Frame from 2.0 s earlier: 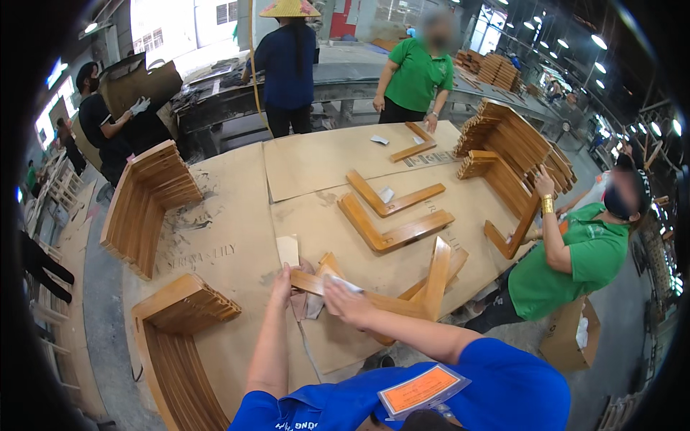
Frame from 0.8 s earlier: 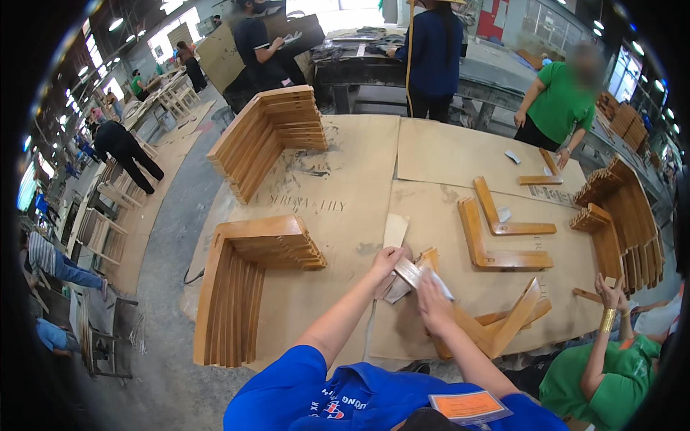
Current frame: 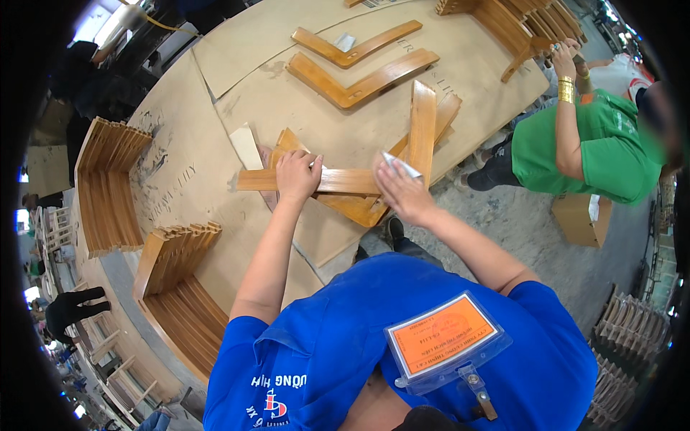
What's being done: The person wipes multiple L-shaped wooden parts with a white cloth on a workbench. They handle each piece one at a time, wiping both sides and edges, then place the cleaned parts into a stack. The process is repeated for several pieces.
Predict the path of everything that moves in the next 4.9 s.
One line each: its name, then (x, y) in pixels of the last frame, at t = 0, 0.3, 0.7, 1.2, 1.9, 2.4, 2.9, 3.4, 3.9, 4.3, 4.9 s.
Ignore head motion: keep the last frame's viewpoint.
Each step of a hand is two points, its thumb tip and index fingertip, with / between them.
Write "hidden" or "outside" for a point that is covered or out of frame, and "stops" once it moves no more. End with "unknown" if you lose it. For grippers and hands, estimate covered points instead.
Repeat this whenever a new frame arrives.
white folded cloth: (400, 166) (420, 135) (419, 87) (469, 114) (401, 149) (442, 163) (450, 150) (424, 133) (415, 136) (375, 177) (457, 99)
L-shaped wooden part: (377, 182) (387, 183) (379, 184) (340, 146) (146, 329) (142, 319) (142, 306) (145, 322) stops
L-shaped wooden part: (369, 212) (369, 212) (369, 212) (369, 212) (369, 212) (369, 212) (369, 212) (385, 188) (383, 185) stops
left hand: (320, 160)/(314, 158) (329, 172)/(317, 161) (349, 201)/(328, 168) (318, 201)/(297, 194) (167, 345)/(172, 340) (168, 338)/(152, 344) (164, 290)/(142, 295) (353, 169)/(344, 172) (331, 168)/(328, 170) stops
right hand: (390, 198)/(382, 171) (403, 164)/(398, 136) (402, 107)/(400, 86) (464, 125)/(457, 101) (397, 165)/(383, 141) (435, 173)/(430, 147) (449, 162)/(444, 138) (420, 160)/(406, 142) (410, 160)/(398, 146) (386, 201)/(367, 192) (436, 118)/(431, 102)

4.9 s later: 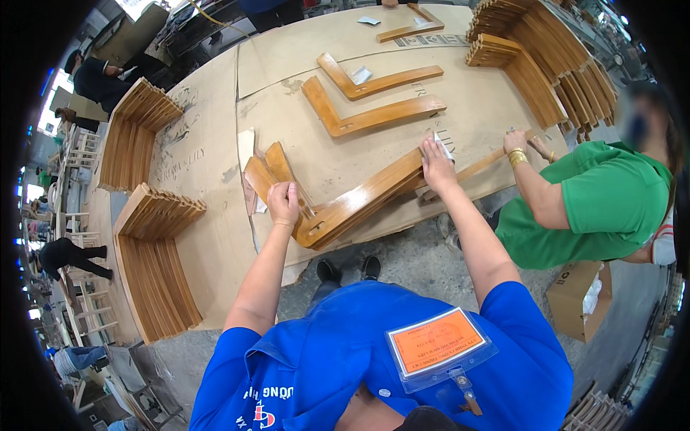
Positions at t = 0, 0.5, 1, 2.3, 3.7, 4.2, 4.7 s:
white folded cloth: (442, 148) (426, 159) (432, 159) (319, 222) (287, 179) (277, 157) (271, 165)
left hand: (293, 185)/(293, 186) (294, 185)/(293, 187) (298, 185)/(295, 186) (298, 185)/(295, 182) (262, 169)/(266, 160) (262, 167)/(268, 162) (259, 167)/(266, 170)
right hand: (414, 163)/(415, 146) (411, 174)/(415, 153) (421, 177)/(418, 156) (333, 249)/(316, 235) (282, 208)/(276, 183) (268, 182)/(266, 161) (266, 193)/(258, 170)

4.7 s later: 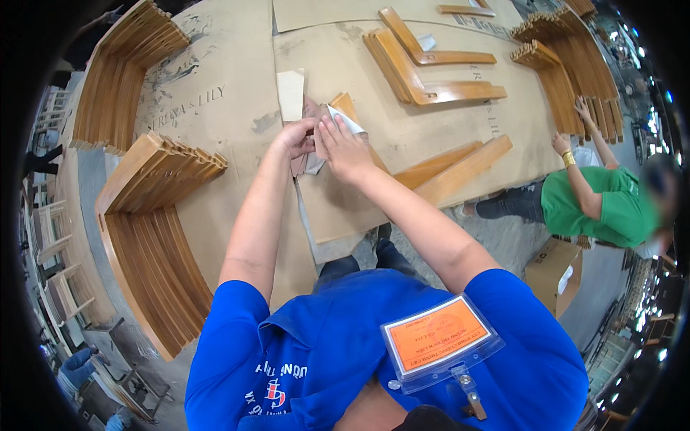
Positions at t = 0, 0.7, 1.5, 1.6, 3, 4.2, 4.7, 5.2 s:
white folded cloth: (344, 121) (395, 192) (471, 156) (481, 149) (464, 168) (489, 141) (485, 156) (480, 163)
L-shaped wooden part: (436, 190) (426, 192) (426, 186) (428, 185) (410, 188) stops
left hand: (317, 119)/(323, 123) (315, 118)/(317, 123) (415, 183)/(412, 154) (424, 192)/(422, 161) (396, 165)/(382, 172) (406, 159)/(395, 163) stops
right hand: (330, 154)/(324, 124) (375, 212)/(371, 182) (456, 175)/(453, 155) (466, 165)/(467, 145) (456, 197)/(445, 182) (472, 158)/(471, 138) (470, 170)/(469, 155) (476, 172)/(473, 161)

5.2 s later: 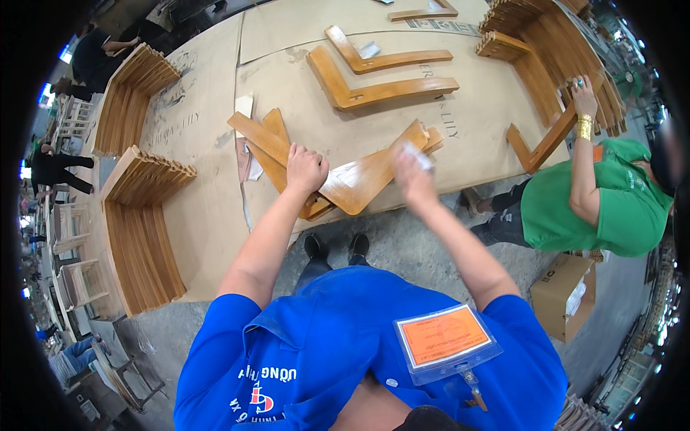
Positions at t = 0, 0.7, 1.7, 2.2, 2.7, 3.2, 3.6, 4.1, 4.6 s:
white folded cloth: (418, 157) (374, 199) (361, 194) (360, 193) (351, 188) (347, 182) (355, 183) (323, 161) (286, 143)
L-shaped wooden part: (335, 190) (335, 189) (328, 178) (326, 177) (350, 185) (344, 184) (342, 183) (347, 184) (337, 177)
left hand: (324, 159)/(318, 164) (326, 159)/(316, 165) (249, 136)/(242, 131) (253, 136)/(250, 137) (259, 139)/(256, 139) (256, 136)/(257, 139) (251, 133)/(256, 136) (249, 132)/(256, 131) (243, 132)/(260, 129)
right hand: (417, 168)/(409, 156) (364, 230)/(358, 206) (339, 209)/(337, 183) (335, 207)/(334, 182) (331, 210)/(327, 187) (329, 200)/(325, 178) (333, 200)/(329, 178) (301, 180)/(297, 158) (273, 163)/(267, 144)

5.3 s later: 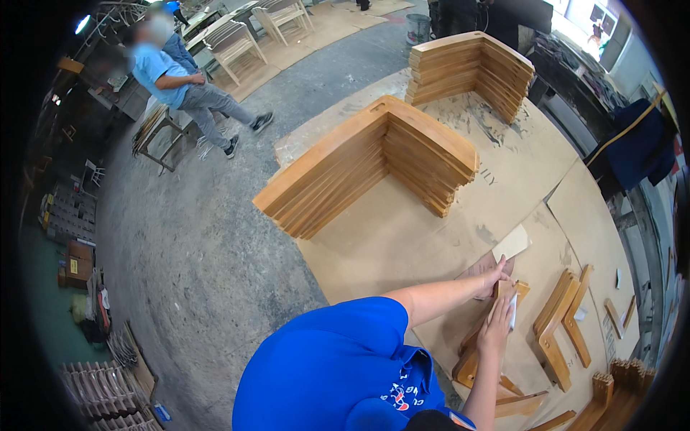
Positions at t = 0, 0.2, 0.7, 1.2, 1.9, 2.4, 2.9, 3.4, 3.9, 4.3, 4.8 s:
white folded cloth: (511, 310) (510, 297) (508, 288) (509, 312) (498, 329) (491, 377) (480, 404) (479, 404) (508, 405) outside (523, 395)
L-shaped wooden part: (491, 372) (490, 369) (490, 372) (492, 376) (486, 378) (481, 379) (477, 375) (477, 374) (481, 388) (511, 400) (413, 120)
left hand: (501, 256)/(513, 282) (501, 256)/(512, 281) (495, 250)/(506, 275) (508, 266)/(507, 281) (507, 260)/(504, 284) (509, 273)/(509, 266) (509, 270)/(499, 266) (511, 283)/(510, 271) (471, 361)/(496, 346) (482, 373)/(497, 347) (376, 169)/(378, 159)
right hand: (491, 313)/(503, 292) (489, 311)/(501, 291) (485, 302)/(497, 284) (485, 322)/(500, 305) (477, 326)/(494, 311) (468, 372)/(487, 362) (463, 386)/(484, 380) (459, 403)/(479, 396) (492, 396)/(510, 392) outside (517, 396)/(532, 386)

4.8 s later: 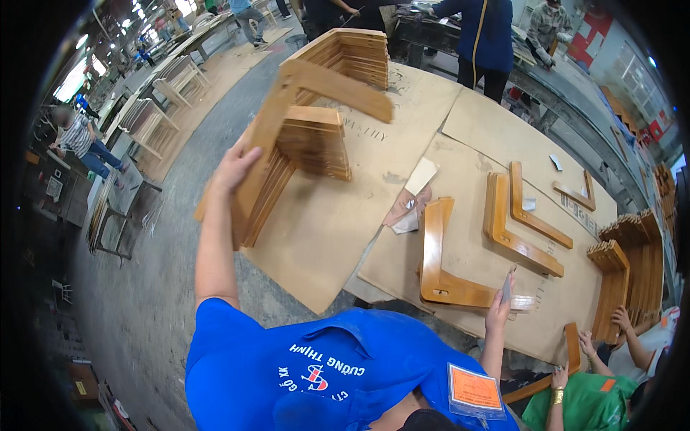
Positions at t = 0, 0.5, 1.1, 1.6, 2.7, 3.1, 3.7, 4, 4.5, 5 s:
white folded cloth: (507, 288) (495, 289) (505, 309) (473, 292) (532, 306) (526, 302) (524, 308) (516, 306) (534, 311) (469, 293)
L-shaped wooden part: (273, 108) (241, 129) (248, 126) (255, 125) stops
L-shaped wooden part: (458, 291) (458, 291) (458, 291) (458, 293) (467, 300) (469, 301) (468, 300) (470, 301) (473, 302) (464, 299)
left hand: (260, 149)/(263, 146) (229, 146)/(227, 150) (243, 154)/(227, 143) (426, 276)/(440, 241) (406, 293)/(436, 261) stops
right hand: (501, 291)/(510, 276) (489, 292)/(498, 277) (495, 313)/(505, 301) (457, 311)/(461, 292) (513, 300)/(518, 290) (506, 300)/(512, 289) (508, 302)/(515, 291) (496, 307)/(502, 295) (512, 310)/(519, 298) (445, 312)/(445, 295)

